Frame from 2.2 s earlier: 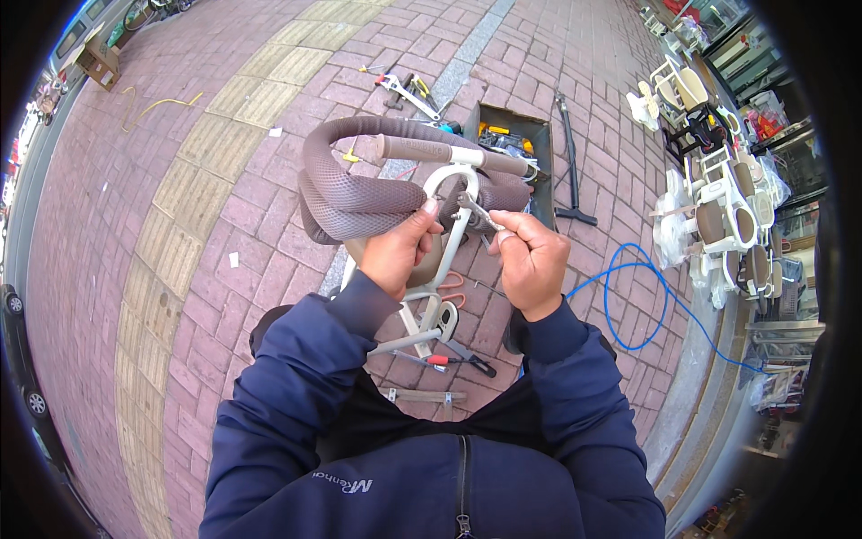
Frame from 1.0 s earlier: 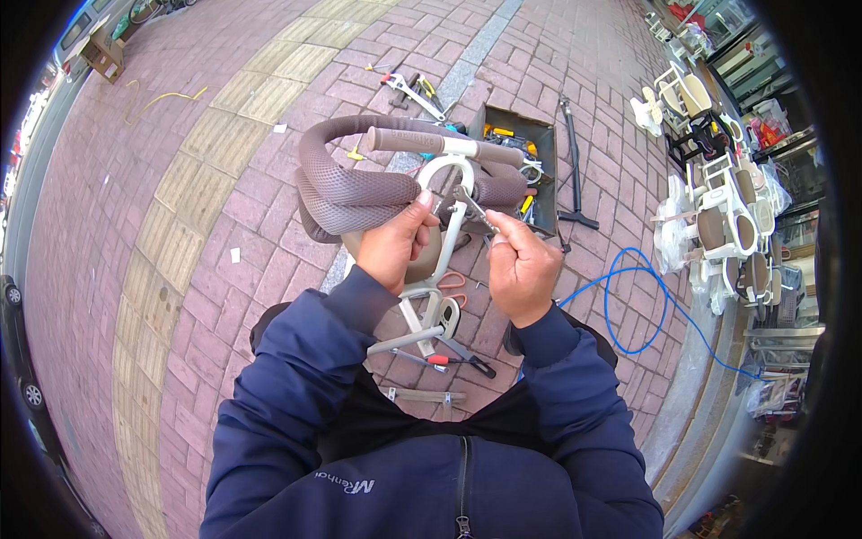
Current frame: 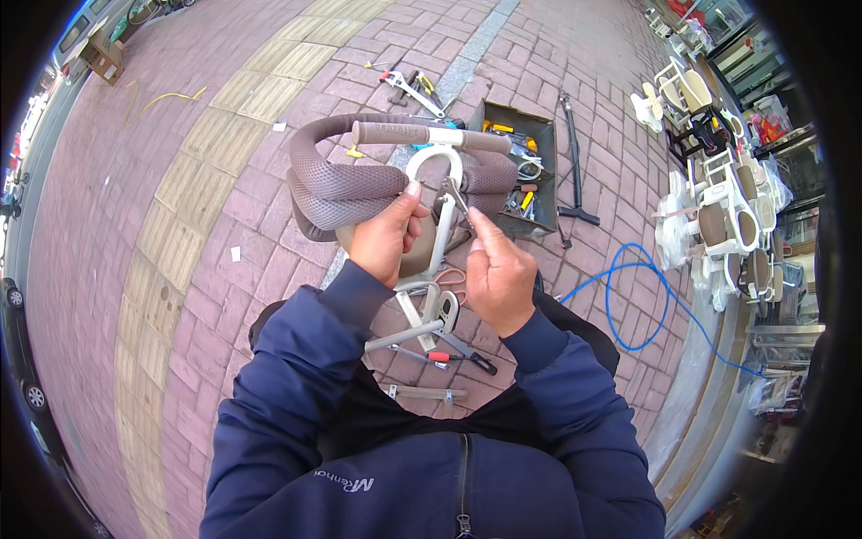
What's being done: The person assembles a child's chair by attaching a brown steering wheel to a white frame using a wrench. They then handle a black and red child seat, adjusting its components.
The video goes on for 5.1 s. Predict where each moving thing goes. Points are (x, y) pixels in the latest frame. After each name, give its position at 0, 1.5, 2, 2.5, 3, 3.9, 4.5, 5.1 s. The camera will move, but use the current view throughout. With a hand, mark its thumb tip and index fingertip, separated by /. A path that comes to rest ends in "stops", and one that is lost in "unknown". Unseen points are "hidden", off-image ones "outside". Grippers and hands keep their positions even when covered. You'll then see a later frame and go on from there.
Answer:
small silver open-end wrench: (462, 202) (496, 210) (489, 211) (444, 207) (484, 207) (477, 206) (453, 207) (472, 207)
left hand: (408, 186)/(423, 216) (433, 199)/(442, 226) (429, 197)/(440, 227) (404, 187)/(420, 217) (424, 196)/(436, 225) (413, 190)/(427, 219) (409, 191)/(423, 219) (405, 187)/(420, 217)
right hand: (479, 245)/(473, 212) (521, 224)/(508, 208) (510, 229)/(500, 206) (436, 259)/(450, 211) (509, 223)/(499, 204) (500, 223)/(491, 203) (454, 259)/(463, 212) (493, 228)/(483, 205)

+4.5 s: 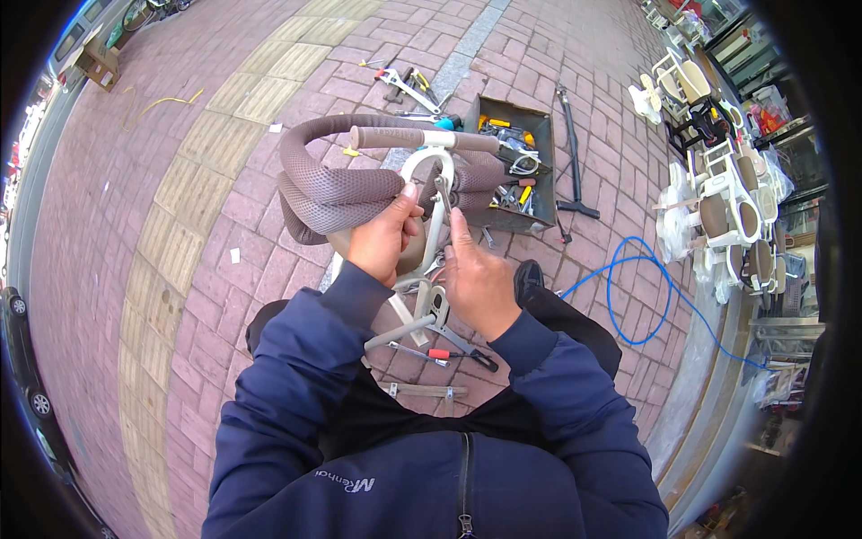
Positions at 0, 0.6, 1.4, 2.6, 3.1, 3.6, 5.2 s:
small silver open-end wrench: (447, 202) (465, 202) (439, 201) (418, 218) (424, 215) (441, 208) (453, 214)
left hand: (403, 187)/(418, 215) (398, 184)/(414, 214) (391, 186)/(410, 213) (390, 176)/(423, 207) (395, 177)/(429, 208) (376, 175)/(413, 196) (388, 181)/(409, 206)
right hand: (450, 255)/(457, 208) (487, 222)/(476, 200) (444, 254)/(451, 207) (426, 266)/(430, 218) (435, 266)/(434, 224) (466, 244)/(456, 212) (478, 229)/(467, 212)

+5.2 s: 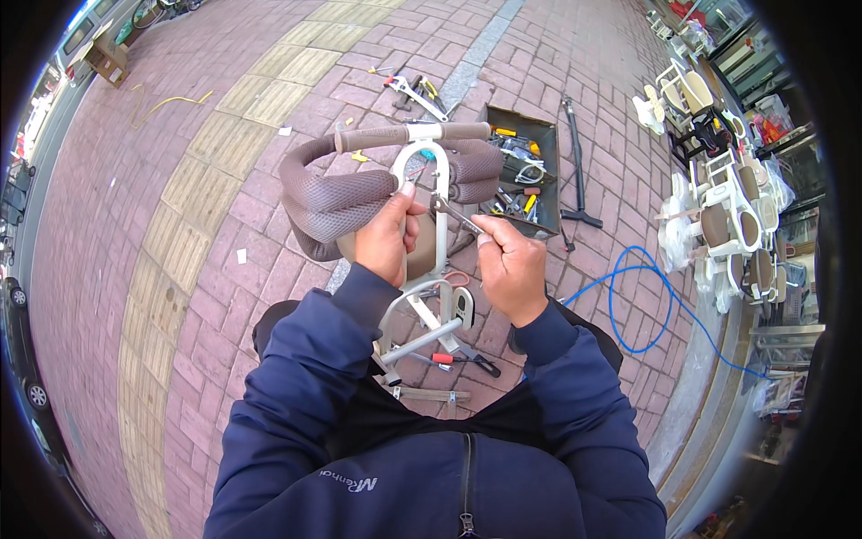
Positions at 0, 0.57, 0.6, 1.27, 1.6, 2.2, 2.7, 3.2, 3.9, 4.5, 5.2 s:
small silver open-end wrench: (462, 220) (473, 214) (472, 214) (441, 213) (429, 223) (426, 218) (440, 217) (461, 223) (469, 208) (459, 209) (456, 212)
left hand: (400, 186)/(419, 211) (423, 197)/(434, 222) (422, 197)/(434, 222) (397, 187)/(416, 207) (390, 179)/(425, 189) (390, 182)/(430, 193) (412, 182)/(442, 198) (422, 189)/(452, 203) (391, 179)/(434, 195) (399, 184)/(433, 201) (394, 183)/(426, 198)
right hand: (486, 234)/(476, 218) (500, 220)/(489, 210) (500, 221)/(489, 211) (456, 250)/(452, 220) (443, 259)/(442, 224) (434, 264)/(434, 227) (456, 256)/(449, 225) (489, 235)/(476, 216) (496, 230)/(487, 209) (484, 235)/(477, 212) (482, 245)/(476, 220)

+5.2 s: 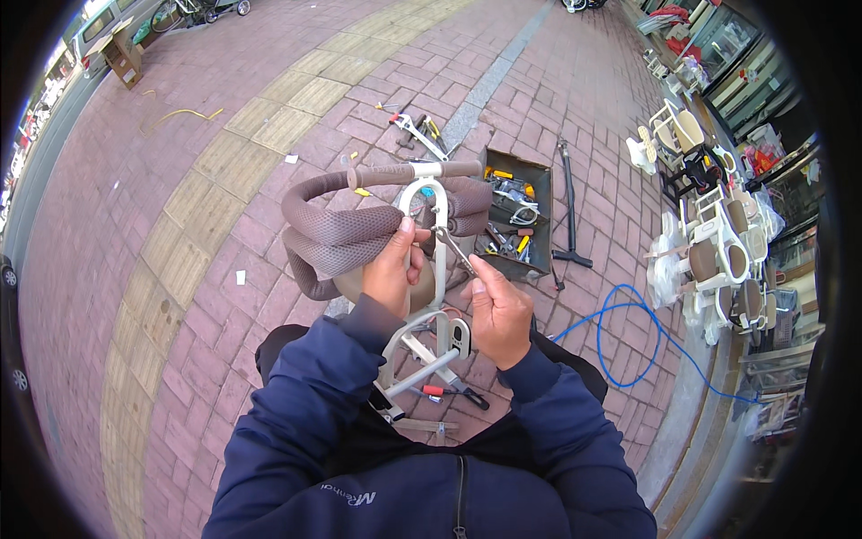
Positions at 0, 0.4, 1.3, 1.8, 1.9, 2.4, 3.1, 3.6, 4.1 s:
child seat with white frame and brown padded rail: (387, 229) (397, 233) (396, 233) (399, 233) (397, 235) (395, 236) (420, 269) (442, 272) (479, 259)
small silver open-end wrench: (455, 251) (441, 257) (428, 270) (433, 273) (439, 277) (450, 271) (452, 274) (482, 263) (530, 240)
left hand: (399, 221)/(427, 237) (405, 224)/(439, 231) (399, 220)/(437, 232) (406, 222)/(438, 244) (412, 223)/(440, 244) (420, 222)/(440, 238) (355, 188)/(411, 218) (412, 207)/(418, 206) (456, 293)/(451, 211)
right hand: (477, 282)/(473, 258) (455, 292)/(455, 262) (420, 311)/(433, 259) (433, 308)/(439, 257) (442, 310)/(442, 263) (457, 304)/(456, 268) (461, 289)/(458, 301) (498, 273)/(500, 299) (542, 247)/(542, 275)

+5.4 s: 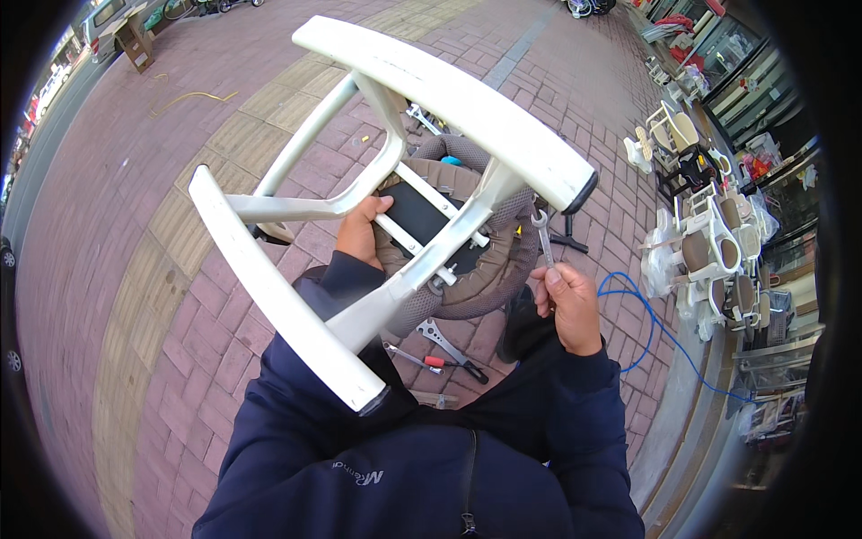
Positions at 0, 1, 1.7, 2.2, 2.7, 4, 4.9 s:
child seat with white frame and brown padded rail: (434, 236) (424, 255) (425, 254) (427, 256) (422, 253) (415, 244) (378, 180)
small silver open-end wrench: (544, 240) (487, 300) (479, 301) (469, 307) (456, 298) (488, 259) (506, 285)
left hand: (386, 200)/(393, 194) (382, 222)/(389, 216) (379, 220)/(384, 222) (382, 226)/(382, 222) (380, 226)/(381, 230) (372, 220)/(380, 216) (335, 164)/(348, 163)
right hand: (550, 267)/(531, 277) (503, 321)/(500, 305) (499, 324)/(494, 304) (485, 329)/(480, 315) (473, 327)/(480, 323) (506, 279)/(501, 263) (516, 294)/(512, 288)

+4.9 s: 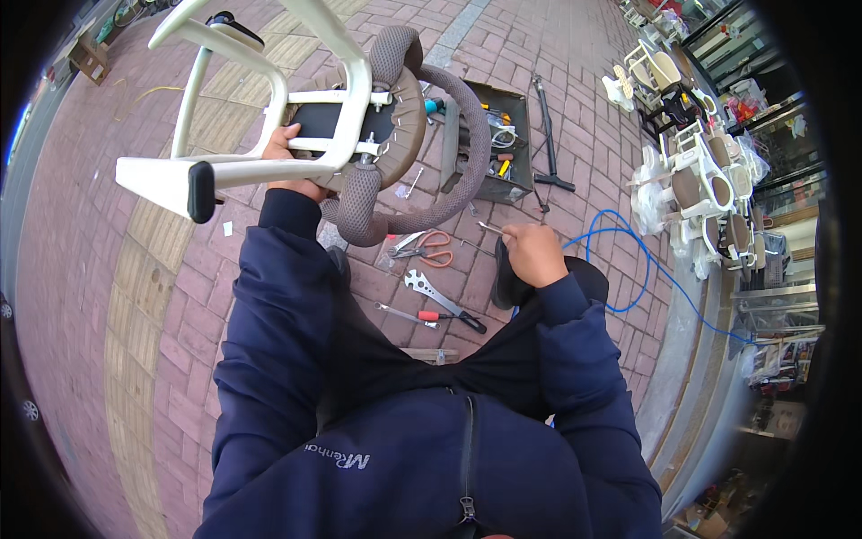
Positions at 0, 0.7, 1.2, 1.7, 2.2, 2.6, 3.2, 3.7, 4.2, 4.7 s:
child seat with white frame and brown padded rail: (343, 135) (389, 121) (397, 130) (403, 209) (389, 151) (395, 141) (406, 129) (382, 122) stops
small silver open-end wrench: (493, 229) hidden hidden hidden (410, 236) (410, 236) (410, 236) (410, 236) (410, 236) hidden
left hand: (296, 124)/(311, 122) (329, 117)/(360, 118) (334, 141)/(374, 145) (380, 190)/(368, 178) (356, 135)/(354, 133) (340, 126)/(313, 117) (401, 168)/(379, 132) (374, 152)/(338, 117) (359, 138)/(328, 117) (323, 122)/(301, 111)
right hand: (504, 237)/(500, 230) (437, 286)/(432, 202) (386, 166)/(373, 133) (396, 154)/(392, 164) (439, 233)/(440, 219) (436, 195)/(433, 180) (436, 211)/(442, 170) (435, 257)/(436, 234) (424, 260)/(426, 236) (419, 259)/(422, 241)

